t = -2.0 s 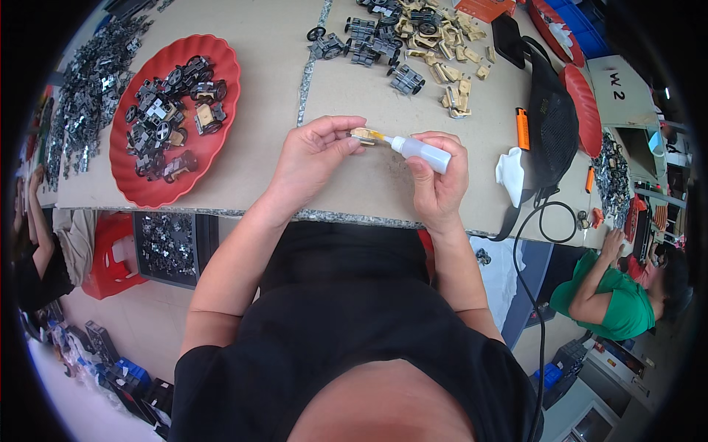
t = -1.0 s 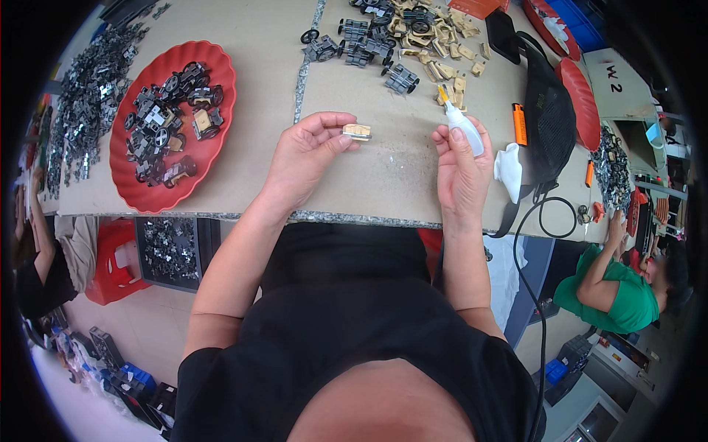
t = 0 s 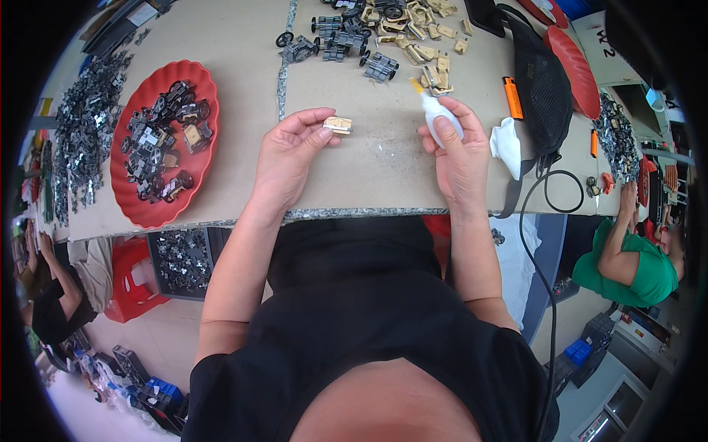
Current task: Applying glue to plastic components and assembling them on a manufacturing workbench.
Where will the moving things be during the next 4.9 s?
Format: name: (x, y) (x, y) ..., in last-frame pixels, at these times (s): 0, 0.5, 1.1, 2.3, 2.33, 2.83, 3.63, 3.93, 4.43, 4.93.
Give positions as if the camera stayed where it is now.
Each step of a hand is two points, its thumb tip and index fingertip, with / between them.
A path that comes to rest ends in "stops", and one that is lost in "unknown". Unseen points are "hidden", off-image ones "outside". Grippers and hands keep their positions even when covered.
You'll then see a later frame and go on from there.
white glue bottle with yellow nozzle: (440, 117) (410, 139) (406, 139) (447, 115) (453, 114) (463, 115) stops
tan plastic toy seat: (337, 125) (339, 126) (339, 126) (338, 129) (339, 129) (359, 126) (408, 141) (407, 139) (389, 134) (378, 145)
grey toy chassis with black wheels: (352, 39) (352, 39) (352, 39) (352, 39) (352, 39) (352, 39) (352, 39) (352, 47) (357, 142) (352, 145)
left hand: (329, 132)/(333, 112) (331, 133)/(333, 112) (333, 133)/(335, 113) (337, 135)/(338, 116) (334, 136)/(336, 117) (346, 133)/(351, 114) (338, 74)/(354, 53) (334, 50)/(353, 35) (347, 154)/(350, 127) (346, 170)/(340, 131)
right hand: (436, 120)/(440, 103) (391, 140)/(404, 127) (385, 142)/(400, 129) (430, 125)/(446, 105) (437, 122)/(453, 103) (457, 122)/(473, 110) (431, 147)/(393, 131) (431, 145)/(395, 130) (411, 132)/(372, 128) (387, 160)/(376, 130)

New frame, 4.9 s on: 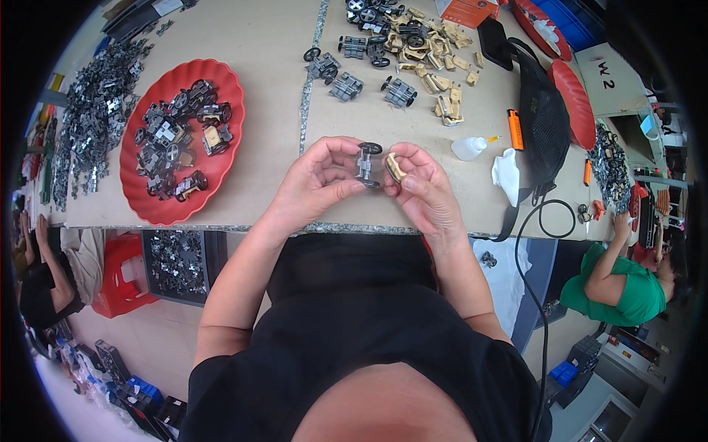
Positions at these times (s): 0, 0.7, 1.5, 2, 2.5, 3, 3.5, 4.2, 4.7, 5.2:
tan plastic toy seat: (395, 168) (387, 171) (379, 176) (374, 178) (368, 174) (368, 178) (365, 186) stops
grey toy chassis with black wheels: (368, 165) (374, 171) (368, 175) (367, 178) (362, 175) (364, 184) (365, 190) stops
left hand: (362, 188)/(359, 151) (371, 189)/(364, 160) (364, 187)/(359, 164) (365, 189)/(360, 166) (363, 188)/(354, 164) (355, 193)/(349, 166) (351, 196)/(357, 180) stops
right hand: (402, 183)/(393, 153) (395, 186)/(387, 155) (386, 190)/(384, 161) (385, 188)/(379, 164) (379, 187)/(374, 166) (372, 204)/(370, 176) (373, 203)/(373, 180) stops

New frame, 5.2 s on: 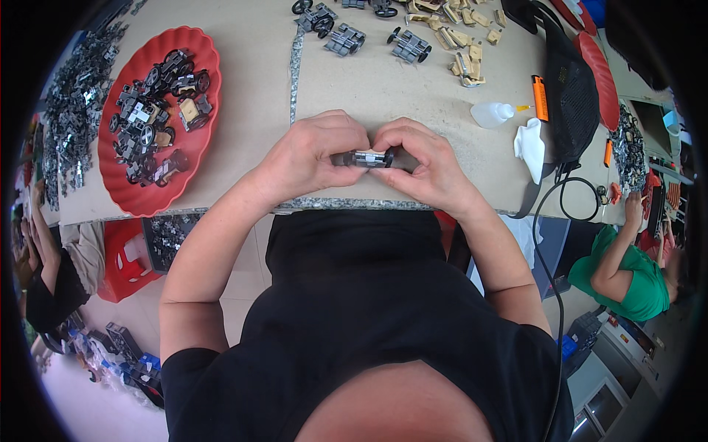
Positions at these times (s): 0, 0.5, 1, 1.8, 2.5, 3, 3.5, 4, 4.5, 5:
white glue bottle with yellow nozzle: (493, 114) (493, 114) (493, 114) (493, 114) (493, 114) (493, 114) (495, 113) (502, 118) (480, 126) (452, 140)
tan plastic toy seat: (370, 154) (372, 141) (366, 141) (364, 135) (357, 145) (189, 79) stops
grey toy chassis with black wheels: (371, 159) (371, 128) (366, 129) (361, 141) (356, 152) (193, 82) stops
tan plastic toy seat: hidden hidden hidden hidden hidden hidden (466, 80) (425, 89) (378, 120) (378, 122)
left hand: (355, 164)/(361, 149) (347, 160)/(365, 147) (362, 150)/(362, 115) (354, 149)/(353, 124) (347, 163)/(348, 140) (197, 91)/(187, 66) (448, 77)/(467, 63) (421, 101)/(427, 81) (374, 133)/(380, 109) (375, 134)/(369, 89)
right hand: (380, 171)/(381, 148) (379, 150)/(364, 123) (375, 149)/(369, 118) (372, 163)/(370, 135) (373, 171)/(367, 138) (503, 143)/(516, 125) (483, 122)/(507, 101) (488, 121)/(490, 102) (478, 128)/(480, 108) (440, 140)/(449, 122)

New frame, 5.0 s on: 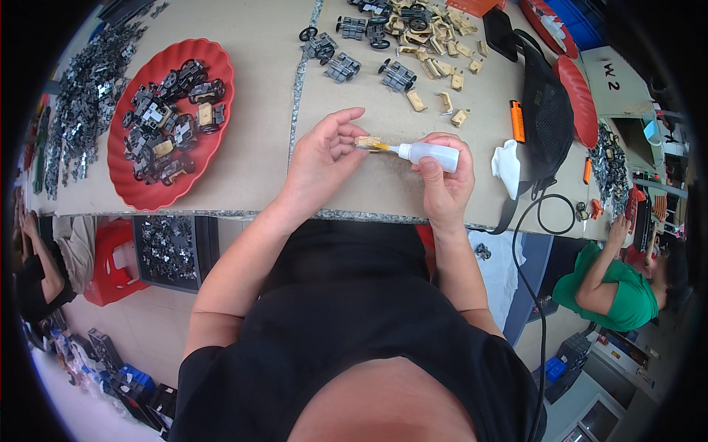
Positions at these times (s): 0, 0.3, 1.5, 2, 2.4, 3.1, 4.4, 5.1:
white glue bottle with yellow nozzle: (430, 156) (428, 154) (427, 154) (427, 155) (465, 137) (430, 153) (454, 148) (466, 139)
tan plastic toy seat: (367, 143) (368, 144) (368, 145) (365, 143) (366, 141) (364, 140) (363, 142) (386, 147)
left hand: (364, 154)/(361, 113) (364, 155)/(363, 113) (366, 156)/(361, 113) (363, 153)/(359, 111) (364, 153)/(360, 112) (363, 151)/(359, 111) (362, 151)/(356, 111) (379, 155)/(378, 113)
right hand: (421, 158)/(430, 143) (417, 157)/(428, 141) (414, 158)/(426, 143) (414, 158)/(427, 143) (462, 141)/(466, 131) (414, 157)/(427, 144) (441, 152)/(452, 137) (457, 143)/(477, 135)

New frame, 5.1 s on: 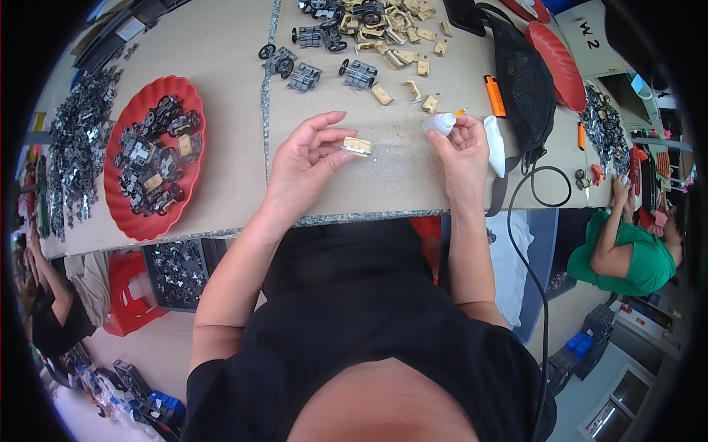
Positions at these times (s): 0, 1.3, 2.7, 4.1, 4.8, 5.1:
tan plastic toy seat: (356, 146) (402, 153) (346, 163) (335, 159) stops
grey toy chassis with black wheels: (358, 74) (362, 72) (333, 167) stops
left hand: (350, 155)/(343, 114) (367, 86)/(345, 59) (328, 182)/(324, 153) (322, 170)/(322, 142) (324, 175)/(325, 148) (328, 178)/(326, 149)
right hand: (433, 129)/(452, 117) (421, 160)/(392, 142) (353, 173)/(346, 149) (345, 165)/(339, 145) (345, 170)/(338, 157) (344, 169)/(335, 154)

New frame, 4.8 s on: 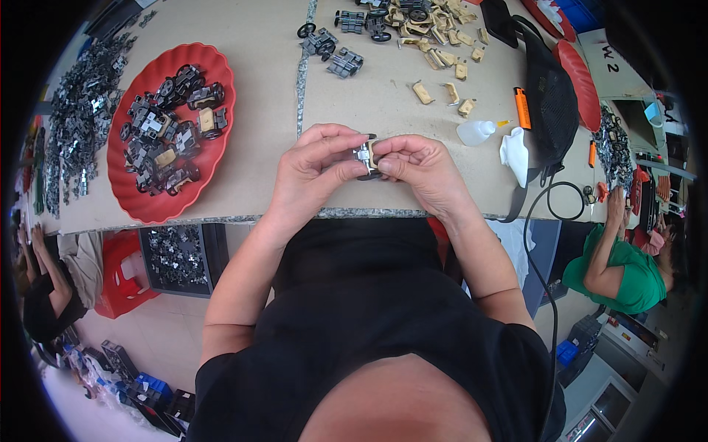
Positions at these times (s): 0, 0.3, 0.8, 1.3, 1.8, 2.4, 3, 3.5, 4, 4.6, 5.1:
tan plastic toy seat: (372, 155) (371, 154) (369, 153) (367, 152) (367, 155) (364, 162) (365, 172) (372, 157) (369, 158) stops
grey toy chassis with black wheels: (364, 157) (364, 158) (362, 157) (362, 156) (362, 162) (363, 170) (362, 177) (366, 163) (363, 163) (362, 160) (362, 157)
left hand: (361, 167)/(366, 140) (364, 171)/(365, 141) (362, 166)/(363, 137) (362, 163)/(362, 137) (361, 172)/(360, 140) (349, 182)/(355, 157) (354, 182)/(357, 170) (357, 171)/(368, 140) (361, 179)/(371, 143) (362, 176)/(364, 142) (363, 173)/(366, 139)
right hand: (382, 165)/(374, 150) (381, 164)/(371, 147) (381, 158)/(368, 146) (380, 157)/(366, 147) (367, 184)/(362, 153) (372, 186)/(373, 165) (376, 192)/(374, 170) (392, 156)/(376, 156) (373, 165)/(370, 163) (375, 160)/(372, 160) (376, 158)/(372, 160)

